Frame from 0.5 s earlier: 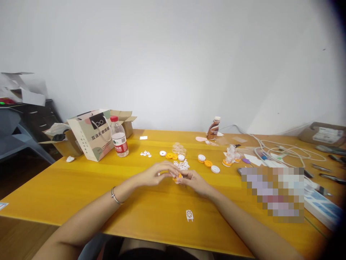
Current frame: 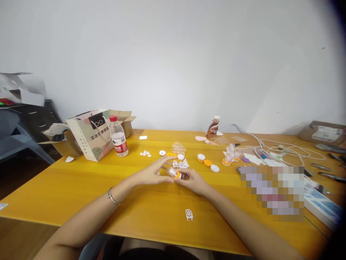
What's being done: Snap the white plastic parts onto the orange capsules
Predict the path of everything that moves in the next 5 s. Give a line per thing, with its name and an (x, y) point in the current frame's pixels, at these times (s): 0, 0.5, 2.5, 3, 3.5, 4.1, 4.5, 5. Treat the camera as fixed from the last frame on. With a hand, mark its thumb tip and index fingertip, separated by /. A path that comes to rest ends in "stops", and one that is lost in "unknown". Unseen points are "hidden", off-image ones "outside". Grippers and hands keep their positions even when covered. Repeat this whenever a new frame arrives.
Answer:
orange capsule base with white insert: (178, 176) (178, 177) hidden (221, 157) stops
white plastic frame with prongs: (189, 214) (189, 214) (189, 215) (184, 195) (175, 179) stops
white plastic gear: hidden hidden hidden hidden hidden (171, 183) (172, 190) (172, 190)
left hand: (172, 177)/(176, 163) (173, 176)/(175, 173) (183, 215)/(196, 214) (183, 196)/(181, 195) (149, 154)/(152, 152) (170, 180)/(170, 182) (165, 162)/(166, 161) (162, 154)/(161, 152)

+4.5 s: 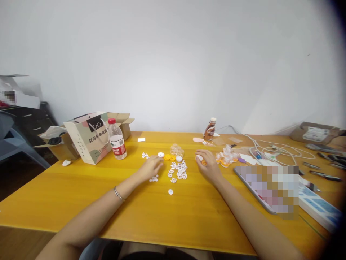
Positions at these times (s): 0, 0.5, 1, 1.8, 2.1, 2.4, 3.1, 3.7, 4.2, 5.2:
white round disc: (161, 155) (161, 155) (160, 156) (171, 192) (171, 192) (172, 192) (172, 191) (172, 190) (173, 191) (173, 175)
left hand: (163, 163)/(164, 162) (160, 156)/(159, 154) (161, 159)/(159, 158) (161, 170)/(161, 170) (153, 166)/(156, 167) (155, 166)/(155, 167) (155, 166)/(154, 167) (171, 190)/(170, 189) (171, 191)/(170, 191) (154, 167)/(155, 168)
right hand: (198, 159)/(194, 154) (192, 162)/(189, 159) (191, 163)/(187, 160) (189, 165)/(186, 164) (174, 189)/(175, 185) (175, 196)/(174, 188) (175, 196)/(173, 189) (173, 194)/(174, 189) (173, 195)/(175, 189) (173, 180)/(174, 171)

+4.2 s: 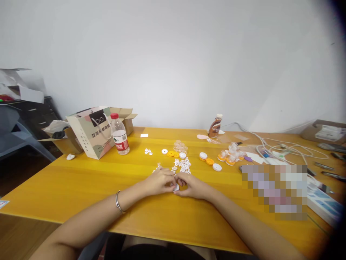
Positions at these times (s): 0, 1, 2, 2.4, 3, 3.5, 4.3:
white round disc: (176, 188) (177, 172) (177, 174) stops
left hand: (175, 188)/(173, 188) (158, 164)/(159, 165) (175, 178)/(172, 178) (173, 179)/(172, 179) (159, 166)/(162, 167) (162, 172)/(161, 171) (161, 166)/(161, 167)
right hand: (177, 192)/(178, 186) (177, 177)/(177, 168) (176, 179)/(174, 170) (178, 177)/(175, 170) (178, 175)/(176, 169) (178, 176)/(175, 170) (177, 176)/(173, 169)

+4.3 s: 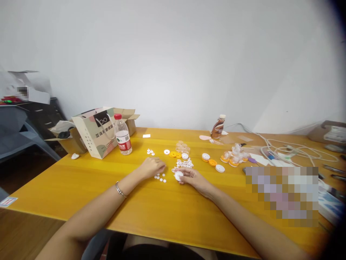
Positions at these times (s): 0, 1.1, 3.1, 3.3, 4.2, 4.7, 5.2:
white round disc: (179, 176) (177, 180) (201, 153) (201, 153) (182, 167) (181, 170) (183, 170)
orange round capsule base: (212, 162) (212, 162) hidden hidden (178, 164) (178, 169) (180, 170)
left hand: (164, 166)/(163, 167) (174, 174)/(174, 175) (210, 164)/(211, 161) (211, 166)/(212, 163) (176, 164)/(177, 158) (181, 171)/(179, 166) (181, 175)/(183, 166)
right hand: (180, 177)/(175, 170) (178, 182)/(174, 176) (202, 155)/(203, 150) (202, 155)/(203, 150) (181, 172)/(182, 164) (181, 175)/(180, 168) (182, 175)/(181, 168)

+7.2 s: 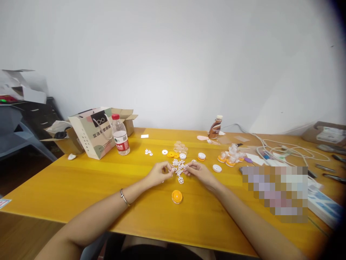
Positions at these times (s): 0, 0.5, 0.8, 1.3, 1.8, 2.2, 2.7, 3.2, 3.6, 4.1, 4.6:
white plastic frame piece: (185, 168) (188, 166) (185, 170) (185, 167) (183, 169) (182, 170) (182, 169) (183, 170) (183, 165) (194, 162) (194, 162)
left hand: (174, 172)/(171, 173) (176, 173)/(177, 168) (177, 175)/(182, 170) (177, 175)/(182, 168) (178, 174)/(180, 169) (178, 176)/(180, 172) (177, 174)/(180, 171) (180, 177)/(182, 173) (173, 178)/(172, 173) (172, 170)/(170, 172) (174, 173)/(175, 167)
right hand: (185, 167)/(185, 169) (185, 167)/(187, 168) (182, 173)/(182, 174) (185, 167)/(182, 166) (183, 169)/(182, 169) (183, 172)/(184, 168) (183, 175)/(185, 167) (181, 173)/(184, 167) (184, 168)/(184, 165) (184, 165)/(187, 169) (182, 170)/(180, 169)

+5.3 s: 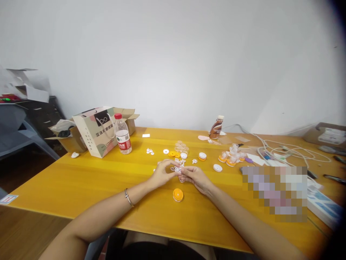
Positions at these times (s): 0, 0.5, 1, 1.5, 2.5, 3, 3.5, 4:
orange round capsule base: (178, 194) (178, 194) (177, 193) (177, 192) (181, 170) (182, 172) (180, 177) (180, 178)
white plastic frame piece: (177, 169) (179, 169) (178, 186) (178, 187) (179, 166) (180, 167) (177, 173) hidden
white plastic frame piece: (180, 170) (181, 169) (180, 187) (179, 188) (181, 166) hidden hidden hidden
clear plastic dome: hidden hidden hidden hidden (174, 157) (177, 165) (176, 171) (176, 173)
left hand: (180, 174)/(180, 167) (179, 169)/(180, 165) (178, 190)/(183, 187) (178, 192)/(179, 191) (171, 154)/(173, 151) (178, 170)/(178, 166) (174, 170)/(180, 168) (175, 178)/(183, 171)
right hand: (181, 170)/(179, 170) (182, 169)/(182, 166) (179, 199)/(177, 189) (179, 198)/(178, 188) (180, 174)/(177, 169) (179, 175)/(177, 169) (178, 179)/(176, 181) (179, 179)/(177, 183)

